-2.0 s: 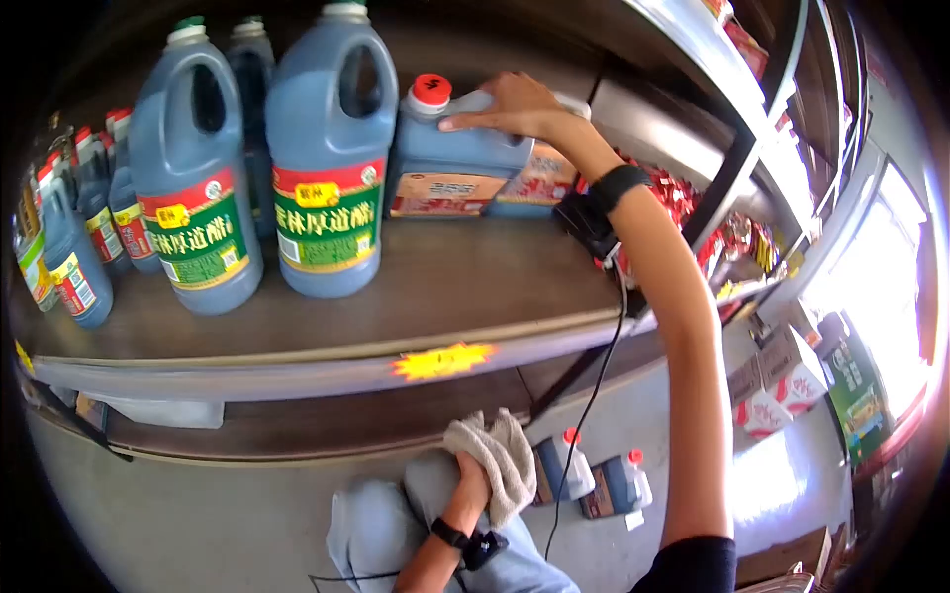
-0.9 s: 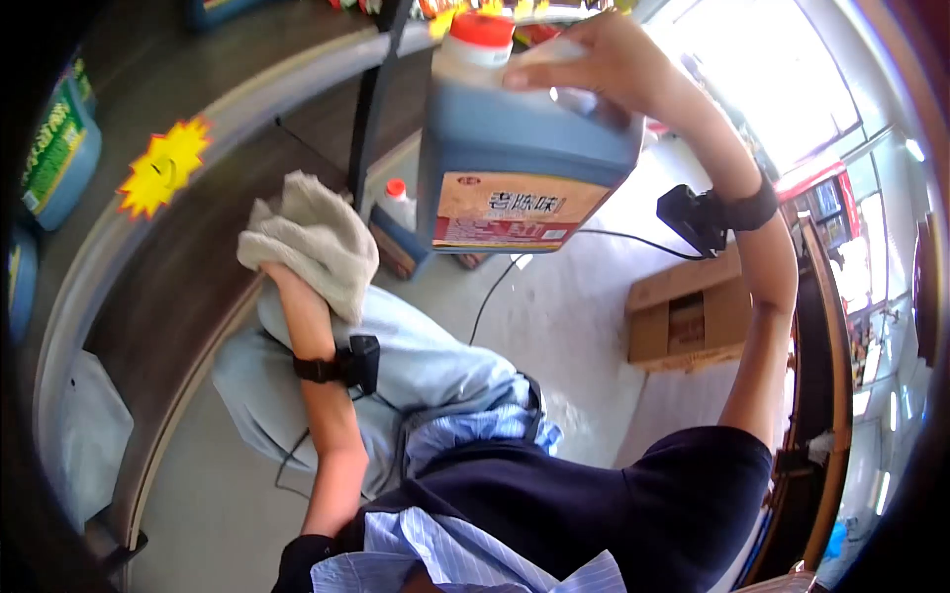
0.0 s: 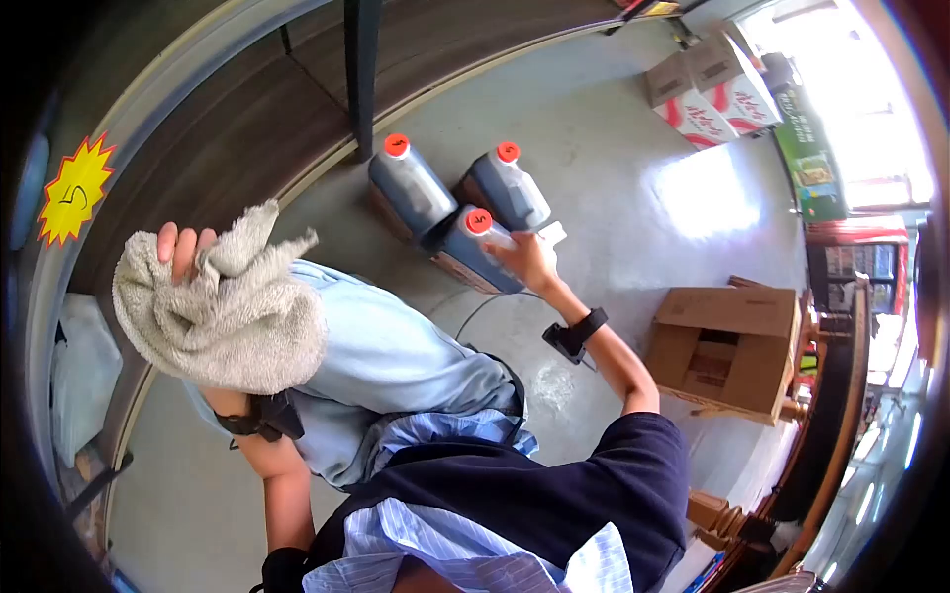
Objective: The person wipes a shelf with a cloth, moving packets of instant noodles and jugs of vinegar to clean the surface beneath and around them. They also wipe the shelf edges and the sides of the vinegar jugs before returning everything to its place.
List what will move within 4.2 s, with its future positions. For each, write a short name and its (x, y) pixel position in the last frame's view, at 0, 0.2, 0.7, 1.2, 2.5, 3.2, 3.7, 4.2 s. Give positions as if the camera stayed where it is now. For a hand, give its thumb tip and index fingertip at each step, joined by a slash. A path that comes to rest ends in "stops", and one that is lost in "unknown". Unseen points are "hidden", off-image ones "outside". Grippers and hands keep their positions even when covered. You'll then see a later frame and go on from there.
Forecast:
square vinegar jug with red cap: (481, 255) (476, 253) (470, 272) stops
square vinegar jug with red cap: hidden hidden hidden hidden hidden hidden (177, 468) (147, 455)
grey cleaning cloth: (223, 308) (221, 315) (476, 332) (431, 325) (270, 323) (196, 416) (347, 430) (227, 501)
left hand: (143, 249)/(165, 259) (142, 248)/(164, 266) (500, 289)/(497, 238) (420, 290)/(464, 278) (238, 278)/(281, 237) (186, 393)/(173, 290) (302, 393)/(275, 323) (206, 496)/(192, 484)
right hand: (484, 248)/(508, 247) (483, 247)/(505, 247) (531, 22)/(509, 16) (420, 49)/(419, 22) unknown

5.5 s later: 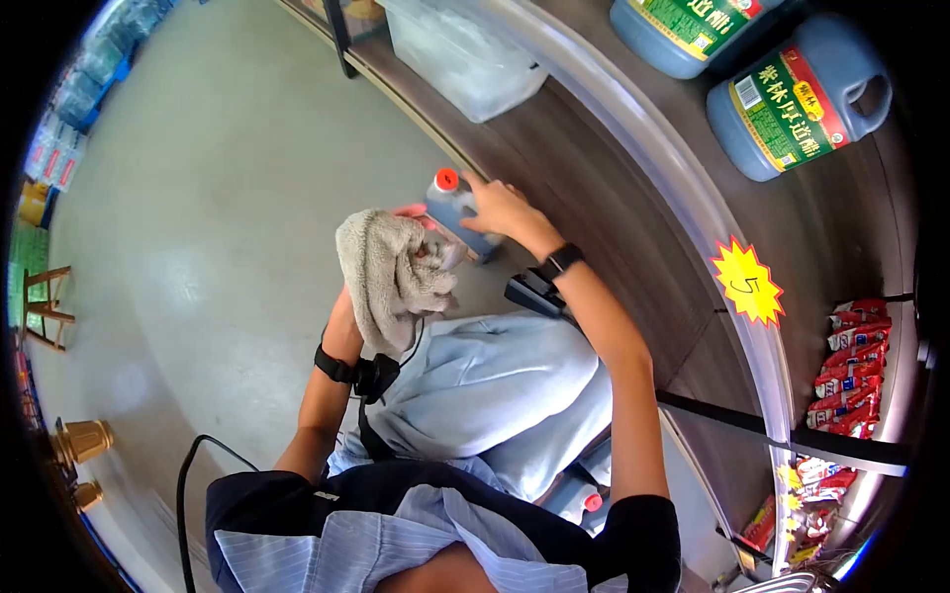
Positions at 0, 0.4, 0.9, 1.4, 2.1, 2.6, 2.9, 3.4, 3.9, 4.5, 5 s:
grey cleaning cloth: (393, 276) (657, 311) (820, 273) (808, 326) (800, 283) (802, 273) (837, 179) (806, 248) (854, 471) (721, 496) (710, 495)
left hand: (407, 235)/(427, 211) (721, 322)/(775, 222) unknown
right hand: (465, 216)/(464, 178) (646, 355)/(636, 261) (798, 341)/(806, 319) (799, 337)/(807, 306) (799, 306)/(802, 264) (814, 284)/(807, 240) (834, 190)/(834, 156) (815, 242)/(814, 216) (849, 494)/(863, 455) (746, 515)/(754, 498) (719, 541)/(728, 529)

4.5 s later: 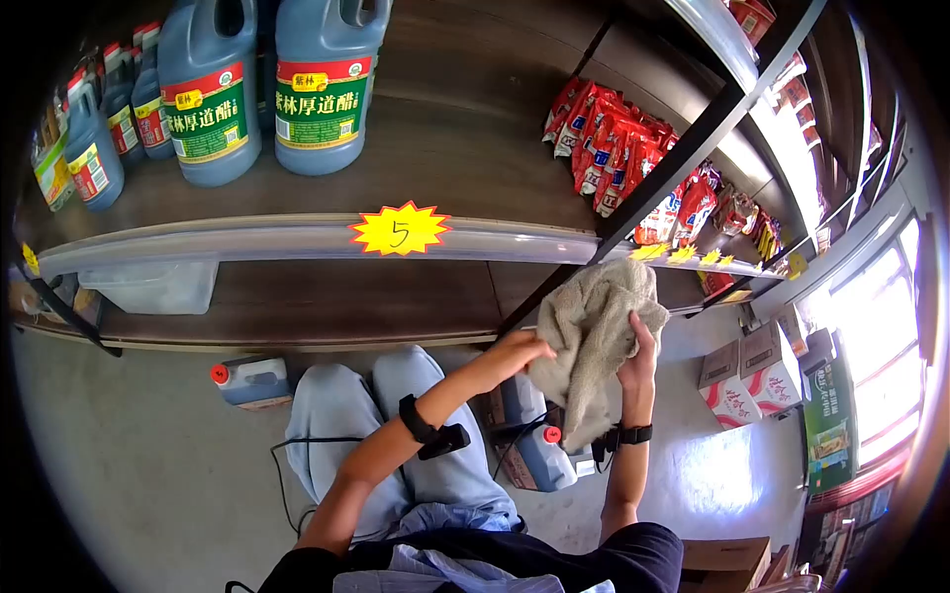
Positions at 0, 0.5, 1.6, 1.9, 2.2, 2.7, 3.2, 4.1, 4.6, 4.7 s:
grey cleaning cloth: (594, 338) (600, 339) (654, 236) (527, 188) (531, 189) (521, 190) (495, 182) (416, 109) outside outside
left hand: (549, 352)/(556, 355) (523, 343)/(520, 340) (546, 439)/(587, 380) (470, 346)/(483, 302) (419, 265)/(405, 226) (417, 264)/(410, 263) (414, 262)/(411, 261) (408, 257)/(401, 231) (412, 255)/(395, 216) (416, 252)/(395, 214)
right hand: (637, 319)/(627, 303) (660, 344)/(658, 330) (641, 273)/(705, 260) (546, 219)/(527, 183) (540, 220)/(529, 191) (532, 221)/(516, 192) (512, 219)/(490, 188) (434, 121)/(403, 106) (449, 22)/(425, 1) (500, 3)/outside

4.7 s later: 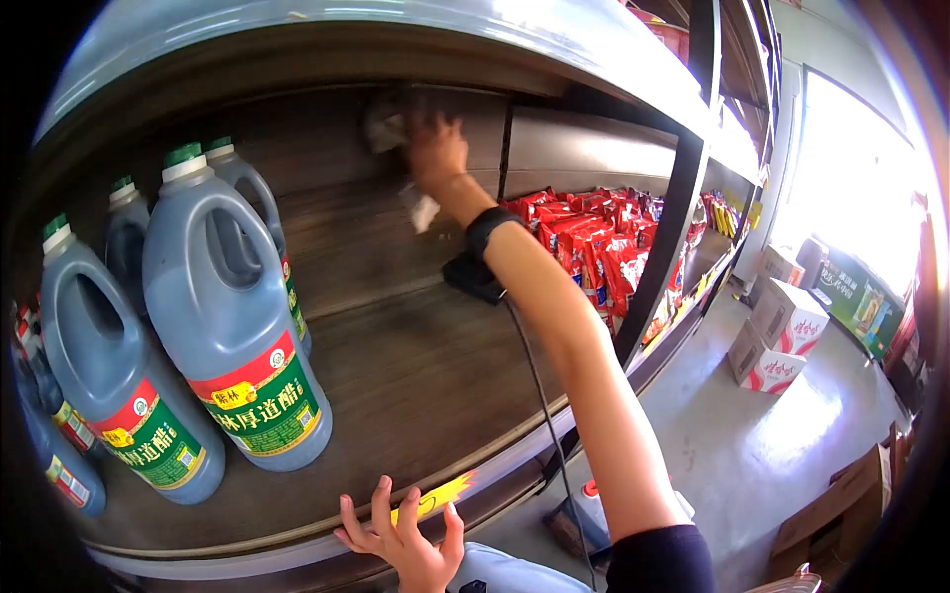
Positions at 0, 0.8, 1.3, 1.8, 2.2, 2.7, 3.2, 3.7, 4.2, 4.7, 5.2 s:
grey cleaning cloth: (398, 141) (429, 175) (430, 183) (438, 199) (432, 197) (383, 151) (317, 229) (392, 201) (424, 146) (439, 334) (458, 320)
left hand: (454, 508)/(412, 487) (637, 553)/(596, 532) (596, 517)/(552, 514) (652, 486)/(647, 525) (628, 469)/(637, 501) (657, 410)/(673, 429) (627, 441)/(637, 455) (605, 490)/(619, 512) (592, 494)/(600, 495) (571, 514)/(549, 474) (544, 517)/(535, 500)
right hand: (393, 157)/(384, 121) (428, 210)/(433, 157) (435, 204)/(438, 148) (442, 212)/(445, 151) (434, 205)/(442, 157) (394, 168)/(386, 115) (344, 259)/(319, 261) (422, 197)/(386, 168) (426, 144)/(446, 98) (431, 369)/(418, 321) (434, 349)/(420, 329)

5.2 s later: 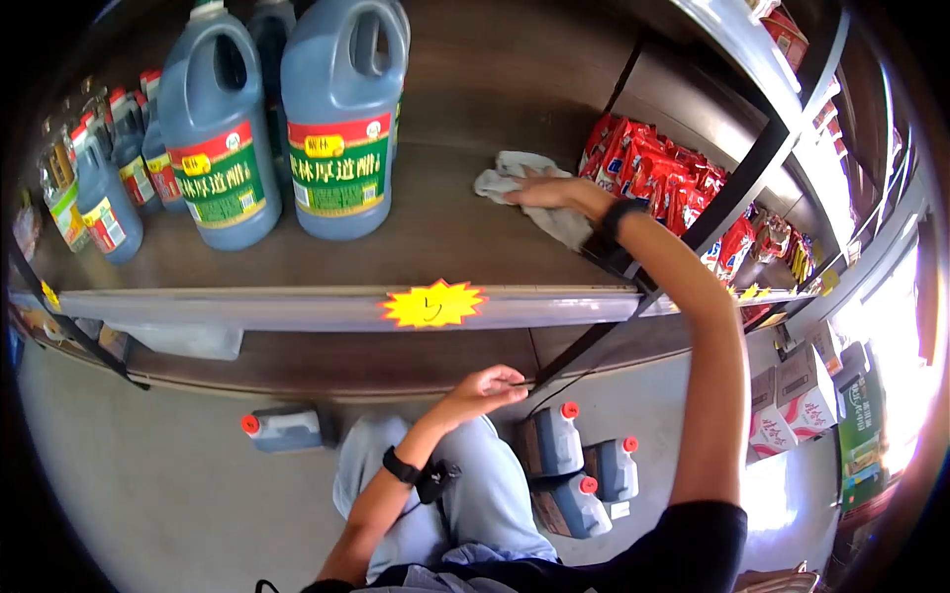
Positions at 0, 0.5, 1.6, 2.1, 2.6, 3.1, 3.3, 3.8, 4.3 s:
grey cleaning cloth: (528, 190) (444, 188) (443, 196) (444, 205) (445, 211) (450, 186) (484, 239) (452, 164) (556, 263)
left hand: (519, 392)/(519, 375) (564, 324)/(595, 319) (571, 316)/(576, 304) (549, 291)/(563, 287) (575, 307)/(593, 310) (561, 428)/(562, 425) (542, 423)/(546, 424) (523, 421)/(529, 428) (521, 425)/(528, 431)
right hand: (498, 203)/(492, 186) (432, 222)/(426, 192) (442, 236)/(440, 207) (475, 233)/(475, 179) (464, 248)/(468, 195) (446, 204)/(454, 176) (491, 272)/(477, 228) (436, 161)/(448, 143) (562, 276)/(545, 240)

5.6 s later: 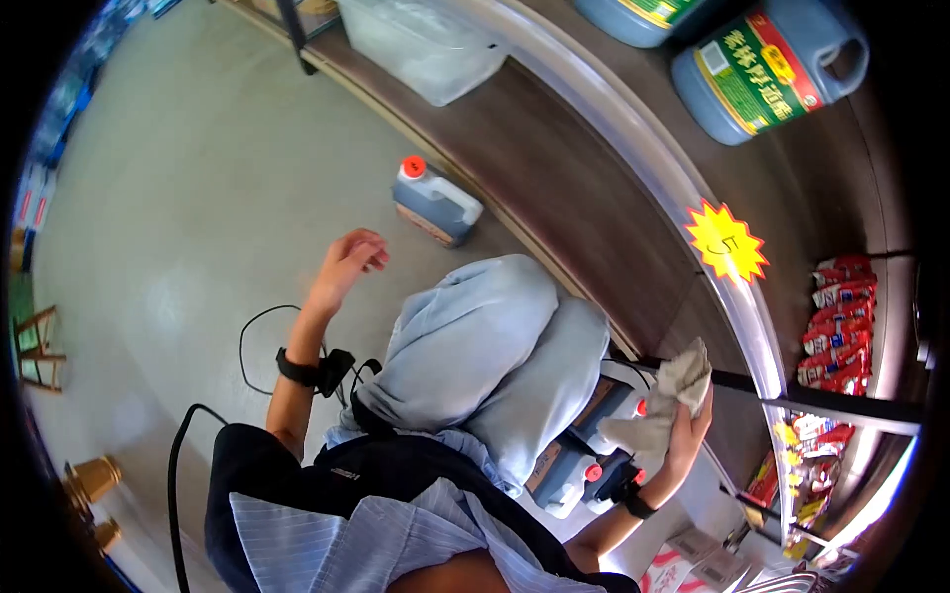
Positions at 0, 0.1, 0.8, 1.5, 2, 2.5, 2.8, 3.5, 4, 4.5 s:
square vinegar jug with red cap: (436, 203) (436, 203) (436, 203) (434, 203) (481, 270) (815, 371) (895, 376) (856, 324) (850, 286) (846, 233)
grey cleaning cloth: (665, 403) (659, 362) (628, 254) stops
left hand: (376, 241)/(384, 246) (389, 246)/(395, 250) (435, 208)/(439, 207) (397, 221)/(430, 237) (412, 257)/(436, 245) (615, 380)/(626, 162) (800, 352)/(860, 212) (831, 333)/(877, 224) (836, 286)/(867, 201) (835, 234)/(846, 162)
right hand: (683, 394)/(702, 370) (677, 353)/(692, 333) (634, 330)/(649, 311) (432, 210)/(447, 207) (494, 319)/(521, 306) (898, 431)/(896, 433) unknown

